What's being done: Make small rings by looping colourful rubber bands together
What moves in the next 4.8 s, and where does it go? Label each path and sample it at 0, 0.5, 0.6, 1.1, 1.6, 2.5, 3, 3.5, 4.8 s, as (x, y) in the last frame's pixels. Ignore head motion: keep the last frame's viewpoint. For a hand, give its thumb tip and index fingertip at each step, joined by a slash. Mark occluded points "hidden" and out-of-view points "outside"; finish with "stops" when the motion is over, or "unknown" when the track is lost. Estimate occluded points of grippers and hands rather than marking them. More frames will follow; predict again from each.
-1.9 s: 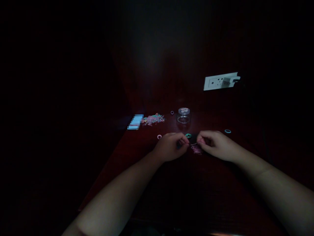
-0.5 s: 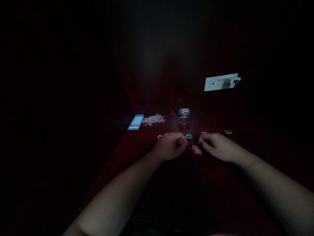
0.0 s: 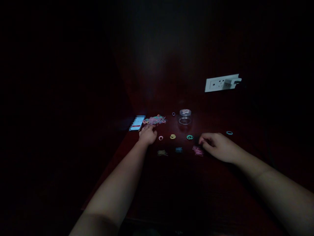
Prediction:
pink rubber band: hidden hidden hidden (151, 128) (154, 130) (190, 139) (193, 140) (192, 141) (193, 143)
left hand: (155, 130)/(154, 126) (156, 130)/(153, 126) (155, 130)/(152, 126) (151, 130)/(152, 127) (152, 130)/(152, 129) (184, 138)/(185, 136) (188, 141)/(190, 139) (189, 142)/(191, 139) (190, 144)/(190, 143)
right hand: (202, 143)/(201, 147) (201, 143)/(200, 147) (201, 143)/(200, 147) (202, 141)/(200, 145) (207, 131)/(204, 134) (194, 145)/(194, 143) (195, 142)/(195, 144) (195, 142)/(195, 144) (194, 147)/(195, 146)

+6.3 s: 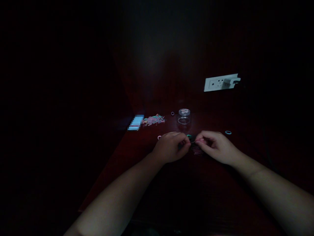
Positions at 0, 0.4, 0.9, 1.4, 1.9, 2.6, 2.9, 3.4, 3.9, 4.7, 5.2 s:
left hand: (189, 145)/(188, 145) (189, 146)/(188, 146) (190, 146)/(189, 146) (189, 147)/(189, 147) (188, 146)/(187, 146) (187, 146)/(186, 146) (187, 146)/(187, 146) (181, 141)/(181, 143) (157, 126)/(157, 128) (152, 129)/(148, 126) (151, 129)/(146, 123)
right hand: (196, 143)/(198, 146) (197, 142)/(199, 145) (194, 149)/(194, 147) (195, 144)/(196, 147) (199, 143)/(199, 146) (200, 146)/(199, 149) (200, 147)/(198, 149) (207, 136)/(203, 138) (234, 116)/(227, 116) (223, 119)/(221, 123) (219, 121)/(219, 124)

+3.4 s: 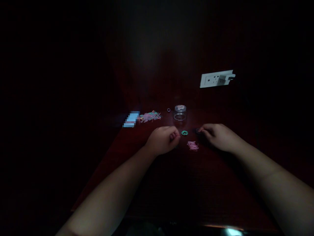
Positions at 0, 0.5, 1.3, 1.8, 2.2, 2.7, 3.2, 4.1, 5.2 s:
purple rubber band: hidden hidden hidden hidden hidden (148, 124) (148, 125) (161, 121) (189, 137)
left hand: (178, 137)/(177, 138) (153, 122)/(153, 124) (148, 126)/(144, 122) (147, 126)/(142, 119) (144, 127)/(143, 120) (146, 126)/(147, 122) (147, 126)/(147, 124) (158, 122)/(158, 122) (187, 140)/(188, 136)
right hand: (203, 132)/(198, 134) (229, 111)/(222, 112) (218, 114)/(217, 118) (215, 116)/(214, 120) (213, 117)/(213, 120) (212, 118)/(212, 121) (211, 119)/(211, 121) (201, 126)/(200, 128) (192, 138)/(192, 141)

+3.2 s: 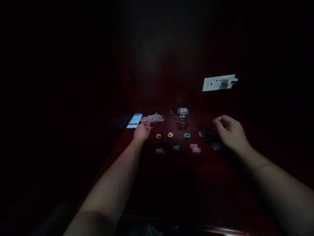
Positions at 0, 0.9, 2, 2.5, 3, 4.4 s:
purple rubber band: (151, 127) (164, 124) (192, 140) stops
left hand: (150, 128)/(150, 126) (161, 124)/(161, 124) (190, 142)/(191, 139) (188, 143)/(188, 142) (187, 143)/(187, 143) (191, 146)/(190, 141)
right hand: (214, 122)/(213, 124) (204, 129)/(203, 131) (195, 140)/(195, 143) (195, 139)/(194, 142) (194, 142)/(193, 139) (194, 141)/(192, 144)

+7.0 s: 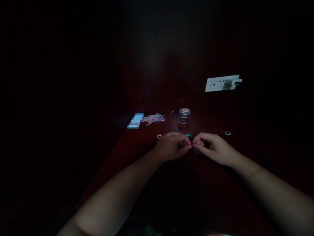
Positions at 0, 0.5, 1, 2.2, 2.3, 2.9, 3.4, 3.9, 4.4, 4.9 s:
purple rubber band: (192, 145) (215, 139) (218, 146) (218, 145) (218, 145) hidden hidden hidden hidden hidden
left hand: (191, 147)/(189, 146) (186, 145)/(185, 145) (186, 145)/(185, 145) (185, 145)/(186, 145) (186, 145)/(186, 145) (185, 144)/(186, 145) (166, 128)/(167, 129) (154, 129)/(151, 124) (154, 128)/(153, 126) (151, 129)/(152, 126)
right hand: (193, 146)/(194, 147) (216, 139)/(216, 140) (220, 148)/(220, 148) (221, 144)/(220, 145) (220, 144)/(218, 145) (219, 143)/(215, 145) (214, 130)/(217, 138) (207, 131)/(215, 141) stops

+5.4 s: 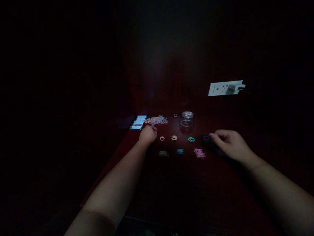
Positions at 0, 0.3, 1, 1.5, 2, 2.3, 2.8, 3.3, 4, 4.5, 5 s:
pale lilac rubber band: hidden hidden (158, 129) (160, 130) (161, 128) (175, 130) (196, 147) stops
left hand: (156, 131)/(156, 131) (155, 131)/(156, 132) (157, 129)/(156, 128) (158, 128)/(159, 128) (160, 127)/(160, 128) (173, 131)/(174, 130) (195, 148)/(192, 146) (194, 148)/(194, 145) (193, 147)/(193, 145) (193, 147)/(193, 147) (191, 147)/(191, 147)
right hand: (209, 135)/(216, 145) (209, 135)/(216, 145) (208, 135)/(215, 146) (208, 136)/(215, 146) (207, 136)/(215, 146) (203, 141)/(208, 147) (197, 149)/(197, 149) (199, 147)/(201, 152) (198, 148)/(200, 152) (199, 148)/(199, 152) (199, 149)/(198, 147)

